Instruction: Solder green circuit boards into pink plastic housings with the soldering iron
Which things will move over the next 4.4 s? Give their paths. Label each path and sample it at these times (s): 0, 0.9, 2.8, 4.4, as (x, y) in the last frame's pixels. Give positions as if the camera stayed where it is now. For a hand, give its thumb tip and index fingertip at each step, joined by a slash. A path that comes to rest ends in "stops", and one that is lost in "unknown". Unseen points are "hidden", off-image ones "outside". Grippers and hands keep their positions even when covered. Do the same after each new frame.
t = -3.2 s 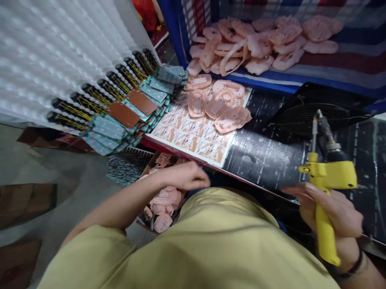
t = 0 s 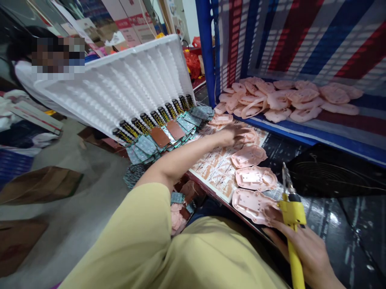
yellow soldering iron: (293, 221) (304, 222) hidden hidden
left hand: (237, 133)/(245, 129) (235, 102)/(218, 119) (251, 198)/(249, 198) (254, 204)/(248, 204)
right hand: (271, 226)/(270, 220) (280, 220)/(278, 216) unknown

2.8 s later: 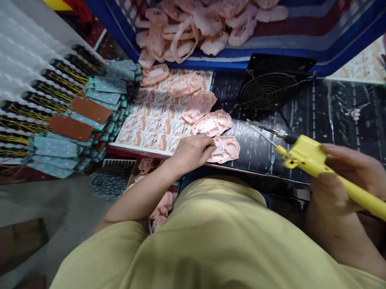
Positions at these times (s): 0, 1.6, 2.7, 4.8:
yellow soldering iron: hidden hidden (281, 174) (286, 150)
pink plastic housing: (222, 149) (225, 148) (224, 150) (210, 155)

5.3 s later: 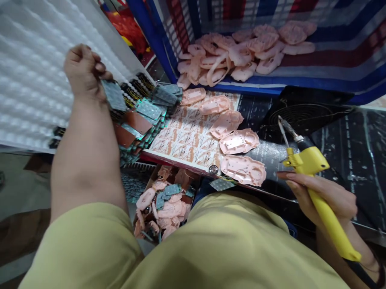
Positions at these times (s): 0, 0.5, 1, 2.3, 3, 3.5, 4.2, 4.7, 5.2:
yellow soldering iron: (313, 177) (297, 174) (291, 153) (265, 130) (276, 147) (288, 158) (310, 177) (311, 175) (313, 177)
pink plastic housing: (239, 142) (239, 142) (239, 142) (239, 143) (244, 153) stops
green circuit board: (113, 95) (96, 91) (252, 141) (191, 178) hidden hidden hidden hidden hidden
left hand: (87, 44)/(82, 63) (78, 16)/(81, 51) (222, 107)/(225, 114) (216, 147)/(208, 142) (253, 146)/(241, 143) (240, 148)/(239, 152) stops

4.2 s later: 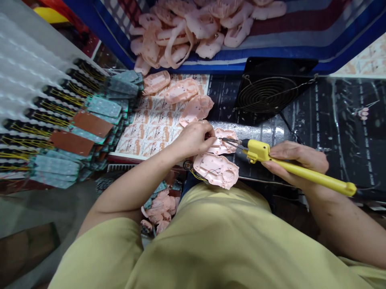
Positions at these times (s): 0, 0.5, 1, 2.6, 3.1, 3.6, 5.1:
yellow soldering iron: (274, 159) (275, 157) (278, 158) hidden hidden (287, 153) (277, 176)
left hand: (211, 138)/(211, 141) (212, 139)/(212, 141) (211, 139)/(211, 141) (213, 145)/(212, 144) (217, 146)/(214, 142) (210, 139)/(213, 137) (214, 143)/(212, 143)
right hand: (261, 163)/(272, 162) (263, 161)/(272, 163) (266, 159)/(273, 149) unknown

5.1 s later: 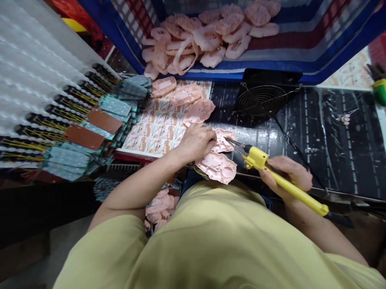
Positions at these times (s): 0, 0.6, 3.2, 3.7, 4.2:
yellow soldering iron: (270, 169) (263, 156) hidden hidden hidden
left hand: (215, 142)/(213, 142) (208, 174)/(216, 143) unknown
right hand: (258, 169)/(267, 166) (248, 163)/(247, 154) unknown

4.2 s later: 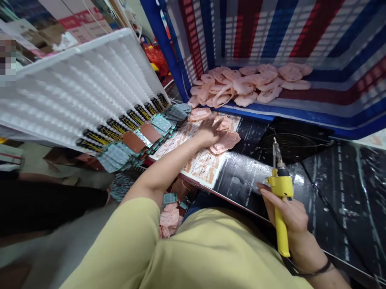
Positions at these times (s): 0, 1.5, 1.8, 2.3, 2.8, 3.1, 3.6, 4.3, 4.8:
yellow soldering iron: hidden (262, 190) (262, 191) (263, 190) (268, 192) (268, 190) (284, 191) (282, 201) (284, 198)
pink plastic housing: (225, 142) (237, 181) (236, 181) (237, 181) (239, 182) (239, 181) stops
pink plastic housing: (221, 124) (232, 156) stops
pink plastic housing: (200, 114) hidden (216, 112) (222, 135) (224, 139) stops
green circuit board: hidden hidden hidden hidden (180, 115) (176, 117) (226, 138) (218, 170) (213, 194)

